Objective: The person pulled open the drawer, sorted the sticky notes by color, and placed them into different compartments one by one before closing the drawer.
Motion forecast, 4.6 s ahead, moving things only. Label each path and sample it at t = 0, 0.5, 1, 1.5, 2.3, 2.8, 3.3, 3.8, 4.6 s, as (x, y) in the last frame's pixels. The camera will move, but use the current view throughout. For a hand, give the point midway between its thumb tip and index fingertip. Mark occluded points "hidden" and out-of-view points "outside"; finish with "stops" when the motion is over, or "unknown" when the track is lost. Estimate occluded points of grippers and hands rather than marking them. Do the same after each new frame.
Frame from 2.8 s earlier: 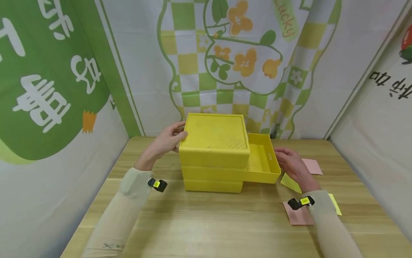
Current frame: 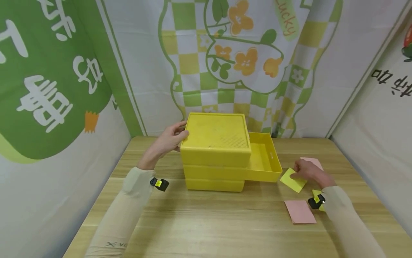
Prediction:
yellow sticky note: (293, 181) (290, 178) (291, 167) (292, 146) (269, 137) (260, 139) (257, 144) (257, 153) (257, 153)
right hand: (286, 173) (285, 170) (287, 162) (291, 140) (270, 131) (259, 134) (255, 137) (266, 139) (289, 166)

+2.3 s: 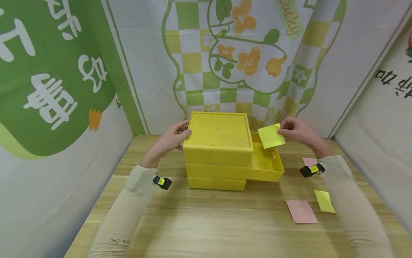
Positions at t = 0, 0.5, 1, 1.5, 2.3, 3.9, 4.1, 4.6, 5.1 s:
yellow sticky note: (271, 136) (262, 138) (260, 143) (259, 151) stops
yellow sticky note: (324, 201) (324, 201) (324, 201) (324, 201) (324, 201) (329, 205) (331, 202) (325, 181) (306, 157)
right hand: (272, 131) (261, 134) (257, 137) (268, 139) (291, 166) (318, 192) (318, 189) (313, 169) (297, 148)

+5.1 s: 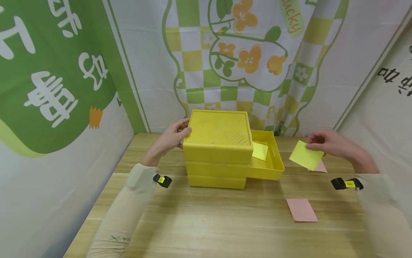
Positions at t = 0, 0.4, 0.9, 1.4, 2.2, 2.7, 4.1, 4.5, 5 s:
yellow sticky note: (306, 156) (287, 147) (270, 151) (263, 158) (261, 162) (258, 164) stops
right hand: (298, 146) (280, 139) (263, 143) (254, 152) (251, 158) (254, 150) (270, 145) (269, 147) (261, 146)

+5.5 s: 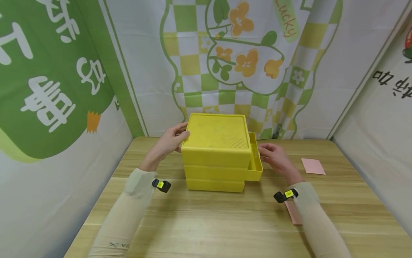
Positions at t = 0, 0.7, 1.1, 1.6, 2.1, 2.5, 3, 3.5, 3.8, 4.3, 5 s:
yellow plastic drawer: (256, 158) (250, 164) hidden hidden hidden hidden hidden hidden hidden hidden hidden
yellow plastic drawer: hidden hidden hidden hidden hidden hidden hidden (248, 179) (251, 176) (259, 169) (263, 170)
right hand: (251, 148) (240, 147) (239, 147) (241, 152) (238, 159) (237, 157) (237, 159) (241, 162) (246, 162) (260, 162) (268, 163)

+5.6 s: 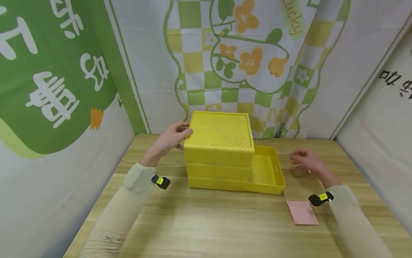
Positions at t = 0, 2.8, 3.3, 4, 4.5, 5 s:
pink sticky note: hidden (315, 167) (313, 156) (288, 144) (269, 152) (259, 158)
right hand: (282, 155) (311, 160) (308, 148) (285, 137) (265, 145) (259, 149)

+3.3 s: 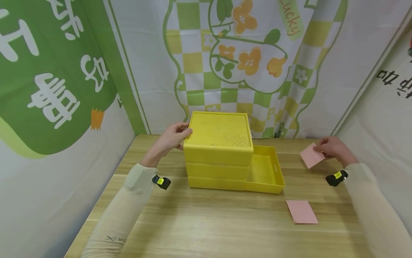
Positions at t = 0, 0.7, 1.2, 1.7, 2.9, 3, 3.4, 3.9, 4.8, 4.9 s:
pink sticky note: (312, 156) (287, 143) (268, 152) (258, 158) (257, 163) stops
pink sticky note: (302, 212) (302, 212) (302, 212) (302, 212) (302, 212) (302, 212) (302, 212) (302, 212) (302, 201) (302, 196)
right hand: (307, 148) (284, 137) (264, 144) (258, 149) (281, 172) (283, 176) (287, 194) (286, 203) (288, 189) (288, 185)

